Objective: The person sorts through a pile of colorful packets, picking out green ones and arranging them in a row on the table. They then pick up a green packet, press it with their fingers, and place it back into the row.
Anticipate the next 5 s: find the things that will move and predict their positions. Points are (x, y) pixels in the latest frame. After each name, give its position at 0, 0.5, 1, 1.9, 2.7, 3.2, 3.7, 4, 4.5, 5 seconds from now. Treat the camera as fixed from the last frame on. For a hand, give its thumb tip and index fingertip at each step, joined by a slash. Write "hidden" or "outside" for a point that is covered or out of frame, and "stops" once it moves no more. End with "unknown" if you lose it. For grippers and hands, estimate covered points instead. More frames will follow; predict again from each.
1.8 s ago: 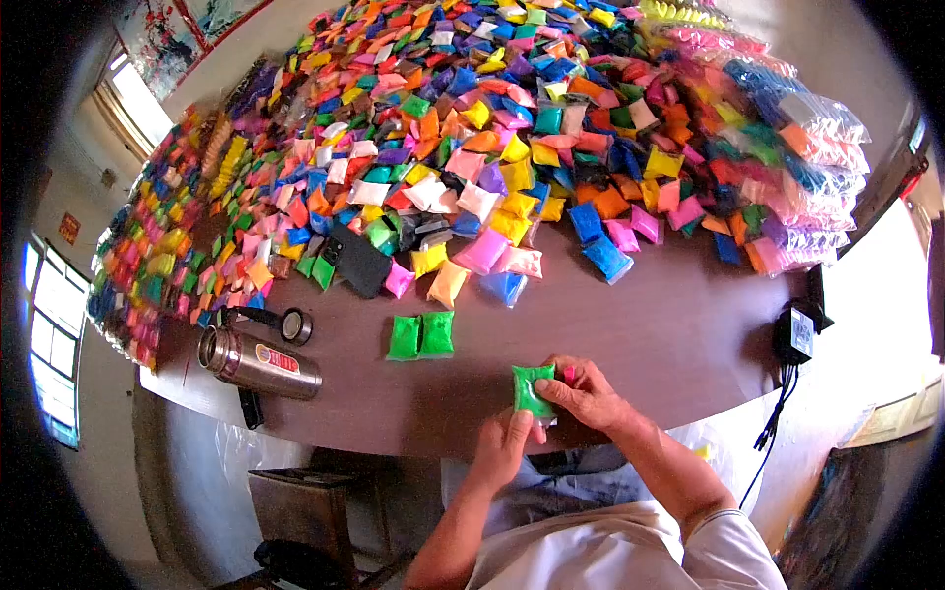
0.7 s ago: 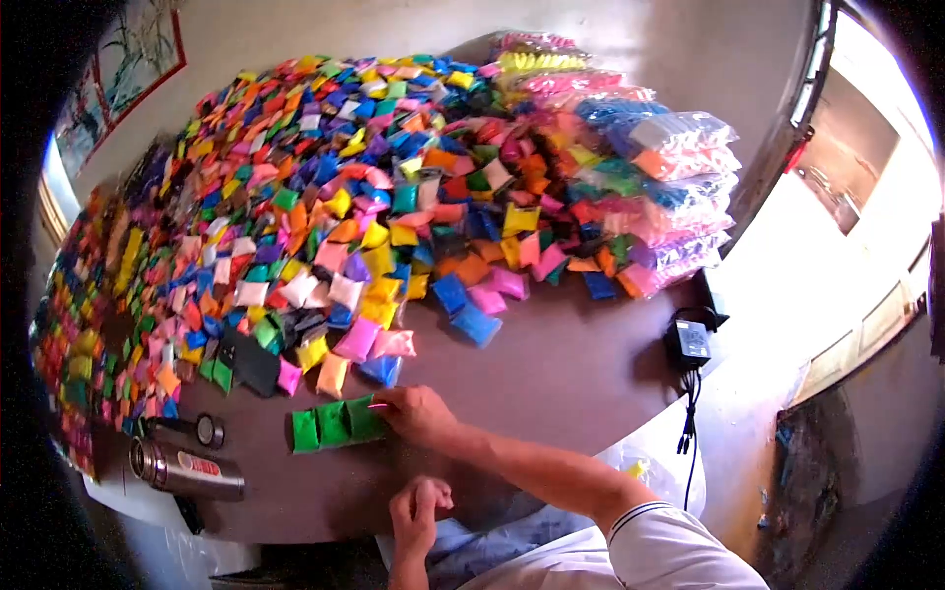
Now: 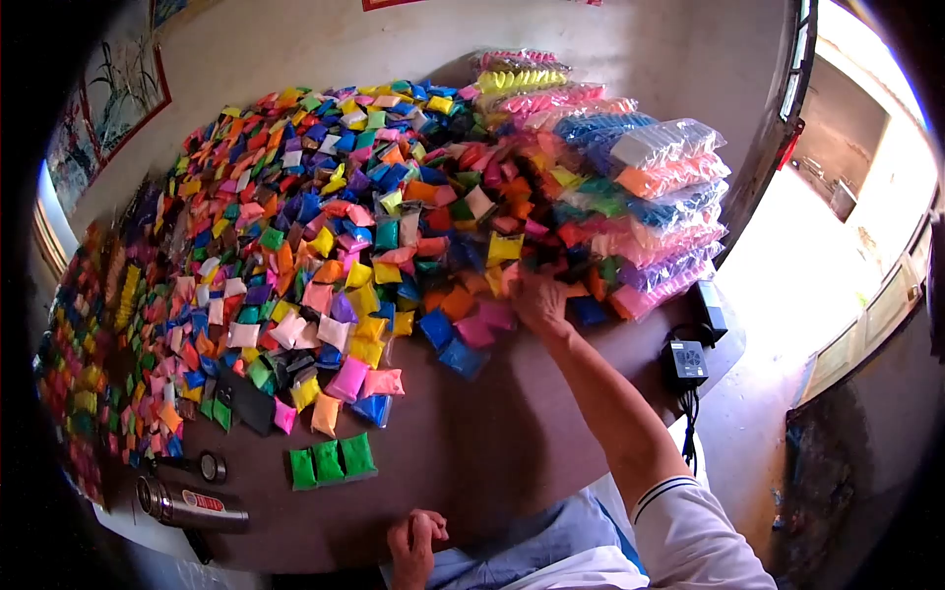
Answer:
green packet: hidden hidden hidden (468, 200) (431, 422) (430, 499) stops
small pink tool: hidden hidden hidden hidden (456, 390) (435, 474) (437, 473) (435, 476) (447, 470) (447, 469)
light blue packet: (462, 358) (437, 380) (501, 310) (491, 324) stops
left hand: (424, 514)/(443, 529) (427, 515)/(446, 533) (425, 519)/(443, 530) (414, 522)/(428, 539) (418, 509)/(436, 525) (425, 514)/(437, 515) (426, 511)/(437, 511) (424, 511)/(437, 514) stops
right hand: (508, 289)/(516, 269) (448, 372)/(450, 346) (518, 301)/(520, 291) (460, 206)/(466, 188) (436, 406)/(429, 404) (421, 499)/(424, 500) (425, 504)/(424, 503) (423, 503)/(424, 504) (430, 490)/(429, 493) (433, 500)/(430, 496)

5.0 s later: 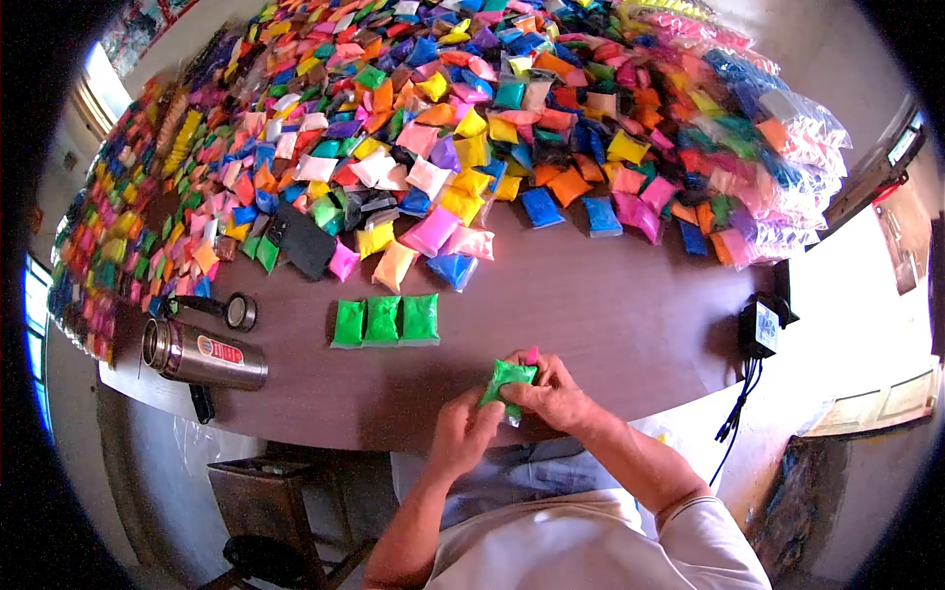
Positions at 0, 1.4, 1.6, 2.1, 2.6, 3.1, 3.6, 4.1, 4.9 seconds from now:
right hand: (506, 388)/(500, 383) (508, 380)/(503, 382) (511, 373)/(504, 378) (515, 363)/(505, 363) (504, 379)/(500, 388) (500, 389)/(503, 397) (505, 385)/(500, 391) stops

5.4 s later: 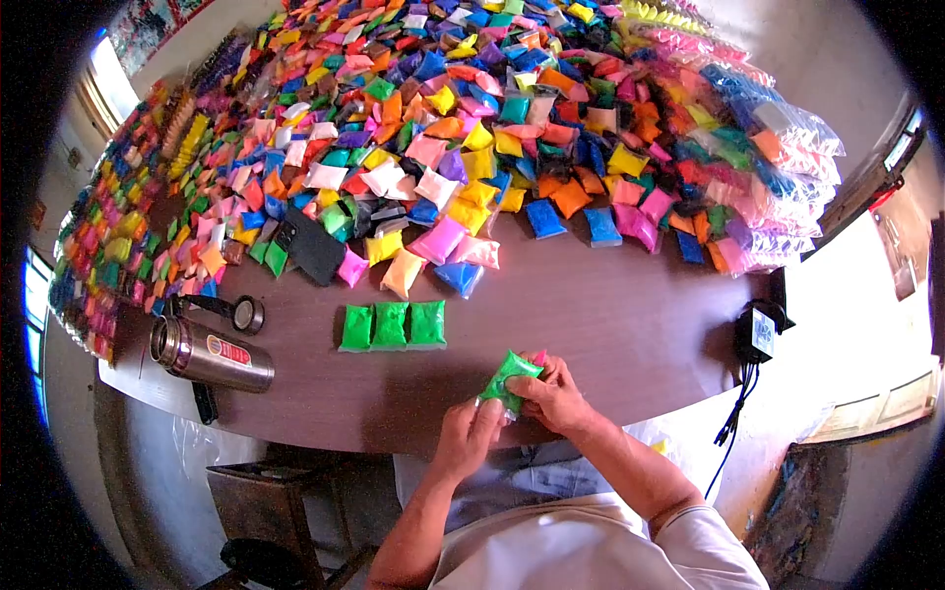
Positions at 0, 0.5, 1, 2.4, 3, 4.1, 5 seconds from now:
right hand: (512, 380)/(506, 380) (519, 368)/(512, 375) (506, 387)/(504, 397) (508, 379)/(501, 386) (511, 372)/(504, 378) (520, 383)/(501, 373) (489, 399)/(509, 396)

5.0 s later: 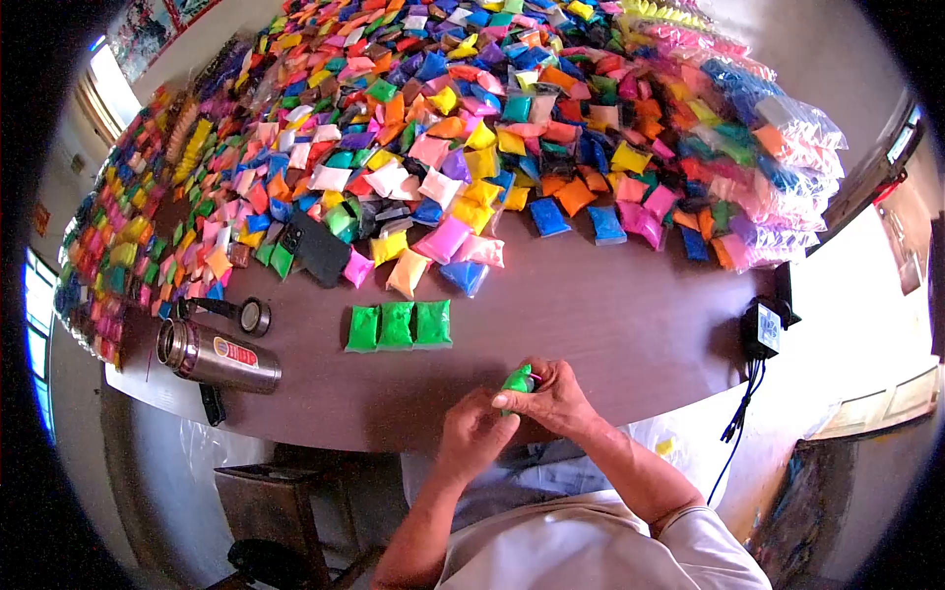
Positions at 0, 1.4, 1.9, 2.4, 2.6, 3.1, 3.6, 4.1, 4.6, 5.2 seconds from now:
green packet: (517, 386) (519, 389) (517, 359) (472, 322) stops
small pink tool: hidden (550, 374) (545, 347) (490, 313) (487, 317) (489, 306) (505, 233) hidden hidden hidden
left hand: (509, 413)/(507, 412) (503, 409)/(501, 416) (499, 403)/(500, 418) (499, 408)/(502, 418) (502, 409)/(503, 415) (503, 414)/(504, 418) (563, 378)/(550, 388) (598, 381)/(588, 372) (596, 375)/(585, 374) (600, 364)/(585, 367)
right hand: (495, 397)/(515, 394) (520, 376)/(519, 388) (513, 359)/(510, 359) (474, 323)/(488, 295) (481, 326)/(484, 308) (481, 306)/(488, 307) (500, 234)/(502, 237) (419, 189)/(411, 161) (509, 172)/(511, 161) (632, 117)/(644, 107)

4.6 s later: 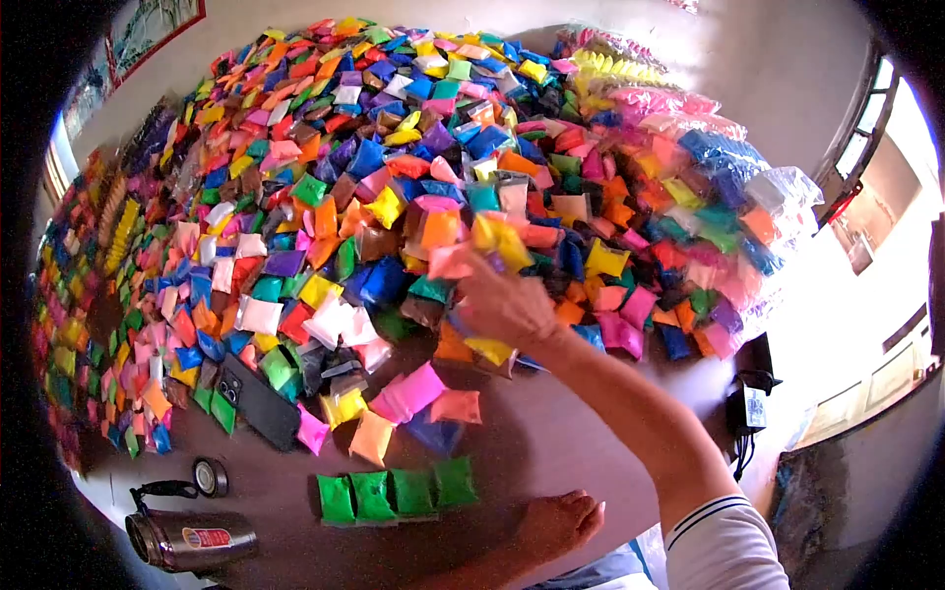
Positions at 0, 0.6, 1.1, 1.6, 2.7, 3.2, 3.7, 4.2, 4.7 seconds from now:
green packet: hidden hidden hidden hidden (589, 450) (587, 479) (579, 487) (565, 524) (556, 529)
small pink tool: hidden hidden hidden (519, 300) (628, 431) (622, 471) (715, 557) hidden (661, 515)
pink packet: (411, 392) (411, 392) (411, 392) (472, 326) (466, 332) stops
left hand: (599, 516)/(585, 515) (604, 512)/(588, 514) (598, 509)/(588, 508) (600, 516)/(589, 513) (578, 482)/(583, 490) (588, 494)/(577, 496) (579, 497)/(574, 502) (563, 533)/(565, 535) (556, 540)/(554, 541)
right hand: (474, 306)/(475, 292) (616, 223)/(627, 207) (417, 455)/(386, 431) (506, 297)/(505, 283) (605, 451)/(596, 436) (597, 481)/(589, 482) unknown

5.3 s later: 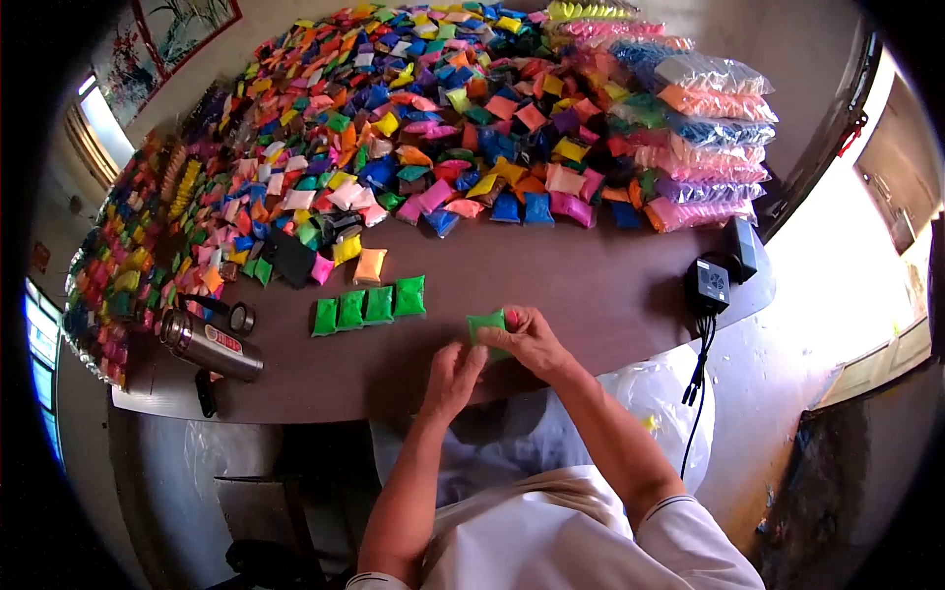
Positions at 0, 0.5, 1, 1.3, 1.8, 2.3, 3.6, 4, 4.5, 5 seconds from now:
small pink tool: (512, 316) (505, 324) (513, 308) (503, 320) (515, 307) (507, 321) (503, 324) (501, 329) (497, 327) (496, 323)
left hand: (483, 348)/(480, 356) (475, 349)/(477, 360) (469, 352)/(476, 366) (469, 352)/(477, 365) (469, 355)/(485, 370) (477, 364)/(483, 369) (474, 361)/(482, 375) stops
right hand: (484, 332)/(483, 335) (480, 337)/(478, 341) (499, 314)/(495, 334) (487, 330)/(485, 338) (496, 335)/(492, 331) (479, 344)/(484, 342) (477, 335)/(477, 348) (475, 346)/(480, 356) (481, 348)/(480, 352) (478, 339)/(478, 347)

